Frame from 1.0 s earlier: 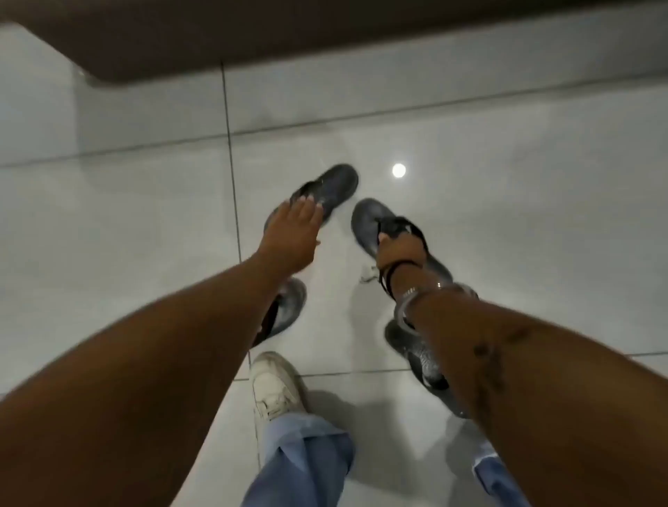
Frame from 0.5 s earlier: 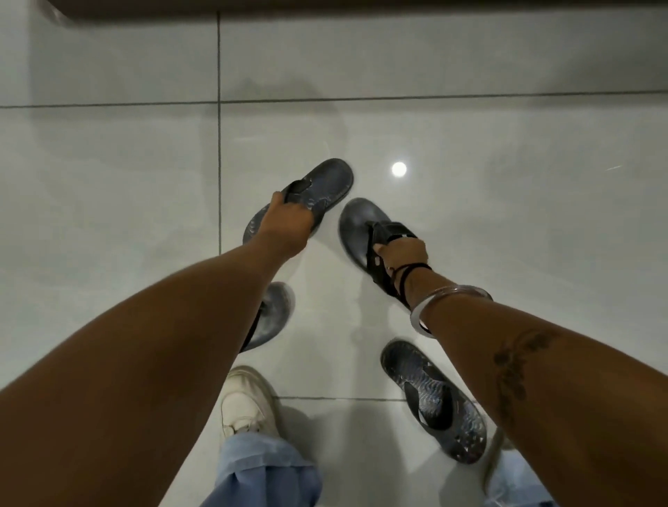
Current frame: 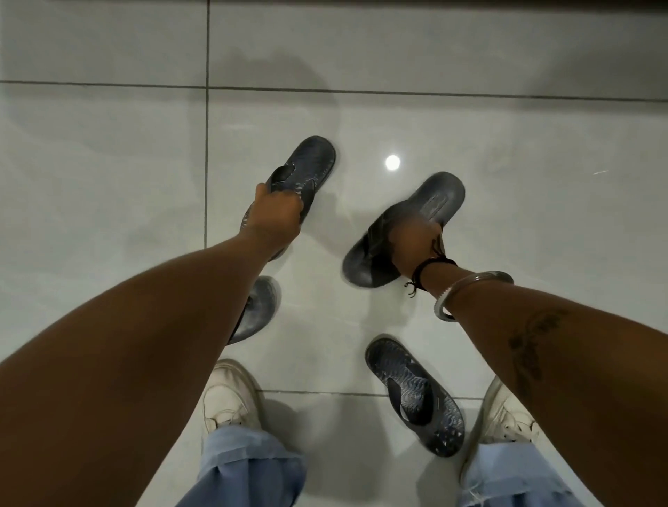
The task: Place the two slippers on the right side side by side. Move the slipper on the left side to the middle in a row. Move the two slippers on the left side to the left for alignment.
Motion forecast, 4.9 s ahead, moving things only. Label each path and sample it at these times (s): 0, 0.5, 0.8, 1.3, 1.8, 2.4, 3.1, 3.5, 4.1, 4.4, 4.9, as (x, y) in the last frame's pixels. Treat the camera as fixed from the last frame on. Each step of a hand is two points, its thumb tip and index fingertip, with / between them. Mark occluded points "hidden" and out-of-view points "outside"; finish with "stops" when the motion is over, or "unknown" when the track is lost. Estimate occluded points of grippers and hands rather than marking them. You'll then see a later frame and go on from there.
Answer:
black patterned flip-flop: (289, 197) (290, 194) (288, 195) (288, 195) (288, 195) (288, 195) (294, 191) (269, 208) (268, 214) (269, 212) (257, 205)
black flip-flop with heel logo: (404, 230) (430, 230) (426, 227) (433, 232) (458, 250) (497, 244) stops
black flip-flop with heel logo: (246, 316) (246, 316) (246, 316) (211, 328) (295, 311) (435, 248) (423, 239) stops
black patterned flip-flop: (414, 395) (414, 395) (414, 395) (414, 395) (414, 395) (414, 395) (403, 365) (336, 202) (316, 211) (325, 214) (307, 204)
left hand: (291, 212)/(294, 218) (295, 218)/(295, 211) (327, 302)/(325, 286) (212, 294)/(202, 318) (321, 305)/(316, 316) (447, 265)/(454, 274) (291, 211)/(289, 192) (278, 224)/(276, 228) (301, 199)/(284, 219) (300, 226)/(296, 215) (283, 203)/(279, 198)
right hand: (402, 241)/(399, 240) (439, 251)/(432, 246) (428, 268)/(427, 255) (416, 268)/(431, 262) (455, 281)/(456, 278) (502, 284)/(495, 276) (384, 403)/(383, 396) (322, 221)/(326, 220) (335, 214)/(330, 207) (366, 224)/(373, 196) (370, 230)/(372, 187)

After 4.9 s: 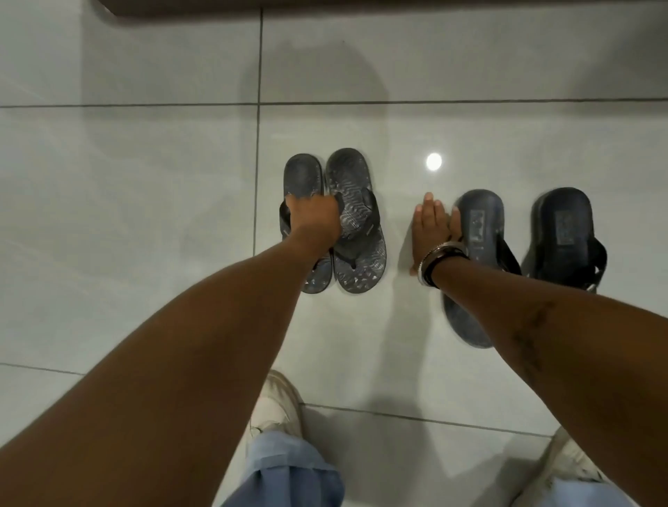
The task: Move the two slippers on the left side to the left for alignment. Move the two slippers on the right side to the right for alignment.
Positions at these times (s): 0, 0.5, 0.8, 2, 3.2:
black patterned flip-flop: (306, 223) (226, 175) (233, 177) (251, 173) (251, 173)
black flip-flop with heel logo: (566, 261) (566, 261) (566, 261) (564, 267) (615, 181)
black flip-flop with heel logo: (480, 259) (480, 259) (480, 259) (489, 268) (546, 179)
black patterned flip-flop: (355, 221) (268, 180) (281, 182) (293, 176) (293, 176)
left hand: (332, 220)/(328, 215) (243, 172)/(237, 173) (256, 175)/(246, 179) (422, 216)/(401, 191) (418, 219)/(399, 188)
right hand: (421, 248)/(424, 204) (419, 245)/(423, 202) (415, 273)/(425, 206) (521, 278)/(527, 287) (595, 176)/(593, 177)

